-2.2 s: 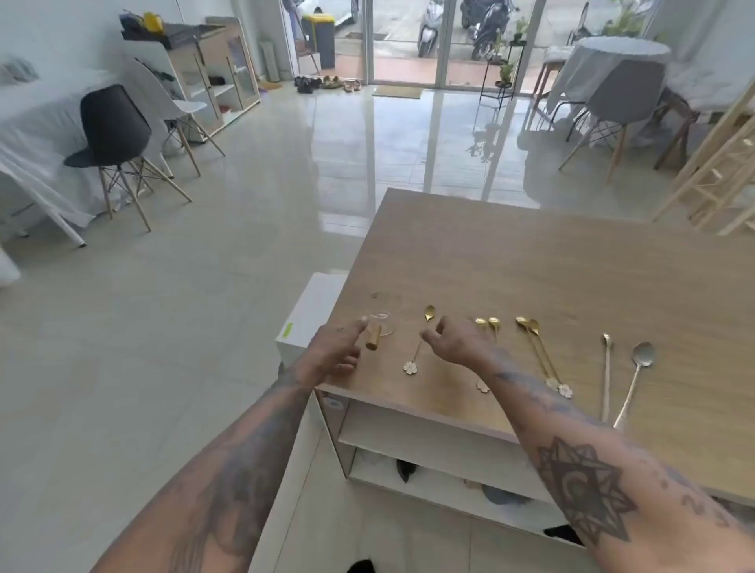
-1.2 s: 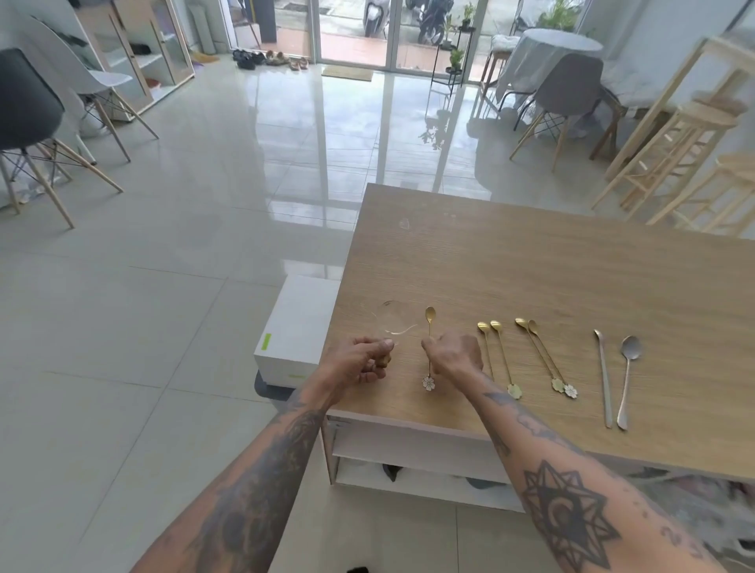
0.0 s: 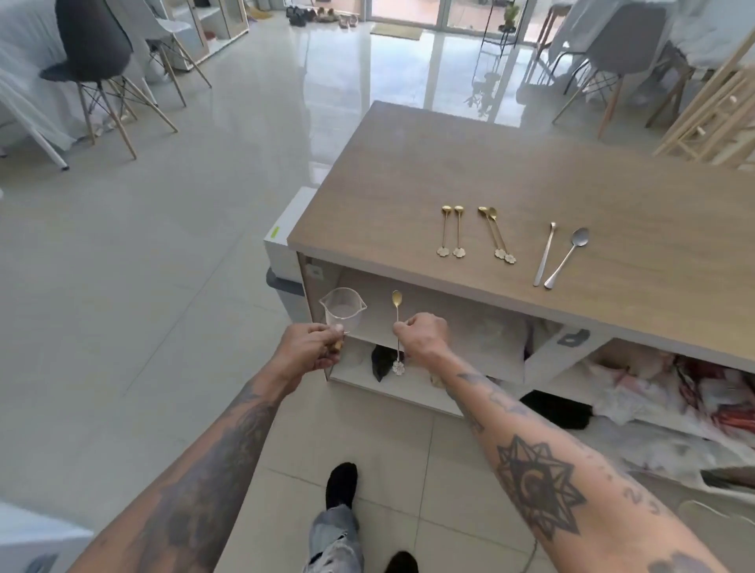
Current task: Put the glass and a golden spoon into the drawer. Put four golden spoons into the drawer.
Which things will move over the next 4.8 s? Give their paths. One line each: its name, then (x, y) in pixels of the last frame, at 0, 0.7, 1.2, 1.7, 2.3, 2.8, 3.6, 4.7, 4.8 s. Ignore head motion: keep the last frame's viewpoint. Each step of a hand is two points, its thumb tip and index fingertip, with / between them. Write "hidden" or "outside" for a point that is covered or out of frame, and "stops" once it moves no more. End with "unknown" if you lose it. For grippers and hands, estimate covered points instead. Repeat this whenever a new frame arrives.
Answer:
small clear glass with wooden handle: (342, 310) (350, 291) (351, 284) (353, 284) hidden hidden hidden hidden hidden
golden spoon with flower end: (398, 332) (374, 312) (366, 297) stops
pair of golden spoons: (452, 232) (452, 232) (452, 232) (452, 232) (452, 232) (452, 232) (454, 229) (454, 217) (453, 204)
pair of golden spoons: (497, 234) (497, 234) (497, 234) (497, 234) (497, 234) (497, 234) (498, 224) (512, 226) (519, 215)
left hand: (346, 327)/(345, 339) (348, 307)/(350, 311) (348, 301)/(348, 303) (347, 294)/(346, 305) (404, 301)/(400, 314) (450, 204)/(449, 212) (468, 221)/(456, 228) (460, 209)/(459, 219) (462, 193)/(458, 205)
right hand: (399, 323)/(398, 341) (382, 316)/(383, 323) (373, 300)/(376, 306) (379, 300)/(382, 307) (474, 308)/(474, 322) (532, 222)/(530, 235) (496, 221)/(507, 222) (510, 217)/(519, 224) (517, 207)/(525, 215)

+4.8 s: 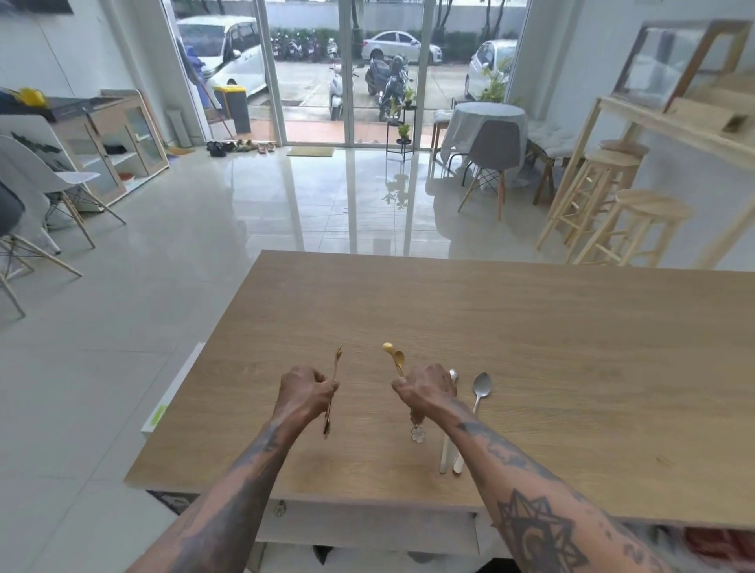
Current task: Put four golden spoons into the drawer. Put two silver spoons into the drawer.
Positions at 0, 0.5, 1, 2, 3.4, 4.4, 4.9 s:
pair of golden spoons: (332, 391) (276, 357) (192, 514) (305, 493) hidden hidden hidden
pair of golden spoons: (406, 390) (377, 371) (298, 534) (330, 499) hidden hidden hidden
slim silver spoon with small bowl: (447, 435) (447, 435) (447, 435) (447, 435) (447, 435) (440, 419) (402, 434)
long silver spoon with large bowl: (473, 412) (473, 412) (473, 412) (473, 412) (473, 412) (484, 427) (465, 447)
left hand: (337, 379)/(334, 395) (283, 346)/(276, 367) (205, 491)/(197, 514) (309, 490)/(302, 498) (316, 545)/(307, 565) (446, 410)/(440, 415) (401, 427)/(402, 436)
right hand: (401, 380)/(408, 396) (374, 360)/(382, 382) (299, 499)/(306, 542) (332, 490)/(334, 496) (539, 549)/outside (489, 410)/(482, 417) (467, 438)/(460, 445)

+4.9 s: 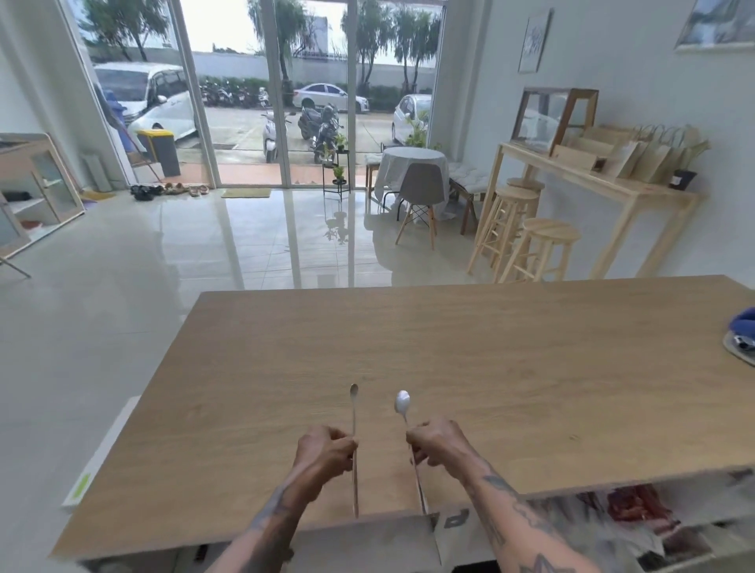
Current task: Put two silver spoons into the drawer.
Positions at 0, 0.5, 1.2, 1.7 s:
slim silver spoon with small bowl: (355, 450) (231, 558) outside (296, 562)
long silver spoon with large bowl: (413, 451) (312, 561) outside (320, 565)
left hand: (354, 443)/(355, 452) (228, 551)/(231, 556) outside (294, 566)/(298, 568)
right hand: (414, 442)/(407, 449) (316, 548)/(307, 565) outside (321, 560)/(318, 561)

